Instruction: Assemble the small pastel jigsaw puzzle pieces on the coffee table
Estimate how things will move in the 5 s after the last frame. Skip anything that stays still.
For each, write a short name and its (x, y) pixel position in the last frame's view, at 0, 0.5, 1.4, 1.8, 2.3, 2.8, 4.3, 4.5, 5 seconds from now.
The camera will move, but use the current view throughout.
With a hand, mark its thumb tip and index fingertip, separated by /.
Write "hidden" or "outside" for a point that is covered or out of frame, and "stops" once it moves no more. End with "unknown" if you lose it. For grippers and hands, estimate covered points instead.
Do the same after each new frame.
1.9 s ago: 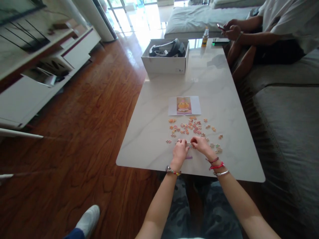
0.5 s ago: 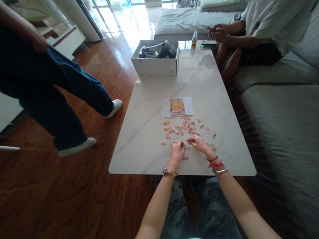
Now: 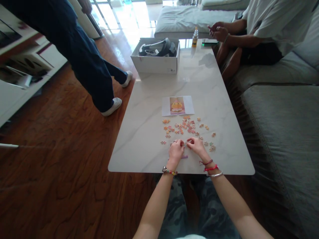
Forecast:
small pale green puzzle piece: (186, 144) (186, 143) (187, 145) (187, 145) (187, 144) (186, 145) (194, 146) (196, 143) (202, 138)
left hand: (184, 147)/(183, 145) (184, 147)/(184, 145) (183, 147)/(184, 145) (184, 147)/(184, 145) (184, 147)/(183, 145) (185, 147)/(183, 145) (193, 146)/(193, 143) (196, 145)/(197, 141) (200, 141)/(201, 137)
right hand: (188, 144)/(187, 142) (188, 143)/(188, 144) (188, 142)/(185, 143) (189, 142)/(186, 143) (188, 142)/(186, 142) (188, 144)/(187, 144) (209, 145)/(208, 143) (205, 143)/(204, 139) (216, 145)/(216, 141)

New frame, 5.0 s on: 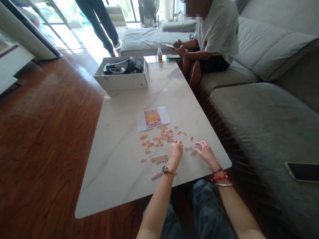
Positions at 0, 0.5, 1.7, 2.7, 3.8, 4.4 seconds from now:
small gray-green puzzle piece: (193, 152) (194, 152) (168, 155) (199, 151) hidden hidden
left hand: (181, 149)/(181, 145) (185, 151)/(185, 148) (159, 159)/(160, 157) (188, 154)/(189, 150) (187, 159)/(188, 156) (189, 157)/(190, 154)
right hand: (196, 149)/(195, 145) (196, 152)/(196, 152) (169, 157)/(167, 154) (199, 153)/(200, 152) (197, 153)/(195, 152) (198, 154)/(196, 152)

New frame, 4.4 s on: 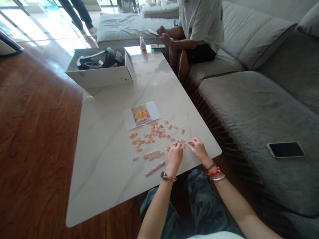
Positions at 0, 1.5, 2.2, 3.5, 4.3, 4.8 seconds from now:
small pastel green puzzle piece: hidden (185, 146) (187, 145) (164, 154) (166, 151) (161, 152)
left hand: (181, 150)/(182, 147) (181, 150)/(182, 147) (180, 150)/(181, 147) (160, 157)/(160, 154) stops
right hand: (190, 146)/(188, 144) (187, 147)/(186, 143) (188, 147)/(186, 143) (166, 153)/(164, 154) (168, 150)/(164, 150) (162, 148)/(155, 147)

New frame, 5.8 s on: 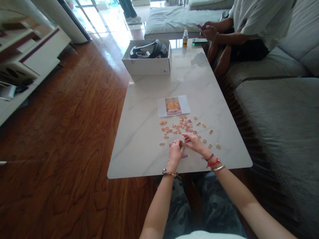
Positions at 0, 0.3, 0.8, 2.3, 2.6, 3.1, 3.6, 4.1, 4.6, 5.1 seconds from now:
right hand: (188, 143)/(181, 136) (187, 142)/(182, 137) (186, 141)/(177, 136) (185, 142)/(179, 139) (187, 143)/(184, 143) (190, 149)/(185, 144) (191, 146)/(185, 145) (191, 144)/(185, 141) (195, 145)/(189, 140) (189, 149)/(181, 145)

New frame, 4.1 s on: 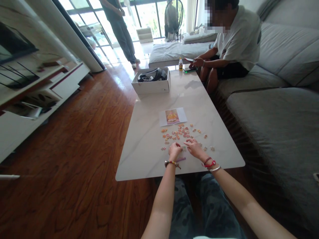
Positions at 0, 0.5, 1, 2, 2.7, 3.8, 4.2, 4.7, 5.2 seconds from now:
left hand: (182, 149)/(180, 147) (182, 150)/(180, 147) (181, 149)/(178, 148) (175, 127)/(175, 127) (179, 144)/(179, 144) (180, 149)/(180, 148) (178, 130)/(179, 131) (177, 129)/(177, 129) (176, 129)/(176, 130)
right hand: (188, 147)/(183, 144) (191, 148)/(186, 144) (186, 151)/(179, 149) (187, 125)/(184, 123) (189, 140)/(186, 139) (191, 146)/(190, 143) (186, 129)/(184, 126) stops

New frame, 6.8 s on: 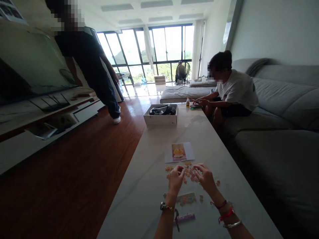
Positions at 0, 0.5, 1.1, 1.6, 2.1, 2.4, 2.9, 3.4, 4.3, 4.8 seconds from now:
small gray-green puzzle piece: hidden hidden (220, 202) (200, 197) (198, 200) (197, 201) hidden hidden hidden hidden
small gray-green puzzle piece: hidden hidden (214, 193) (214, 193) (214, 193) (214, 193) (214, 193) (215, 192) (209, 201) (197, 202)
left hand: (184, 171)/(184, 171) (183, 172)/(184, 172) (183, 209)/(183, 208) (192, 201)/(193, 196) (193, 203)/(195, 198) (194, 212)/(198, 200) (194, 212)/(198, 201) (193, 211)/(198, 197) (196, 215)/(200, 204) (193, 211)/(196, 199)
right hand: (196, 171)/(193, 168) (196, 171)/(194, 168) (221, 208)/(217, 202) (202, 200)/(199, 196) (198, 199)/(199, 202) (198, 200)/(200, 202) (218, 194)/(218, 194) (216, 197)/(214, 191) (210, 202)/(209, 202) (197, 203)/(200, 201)

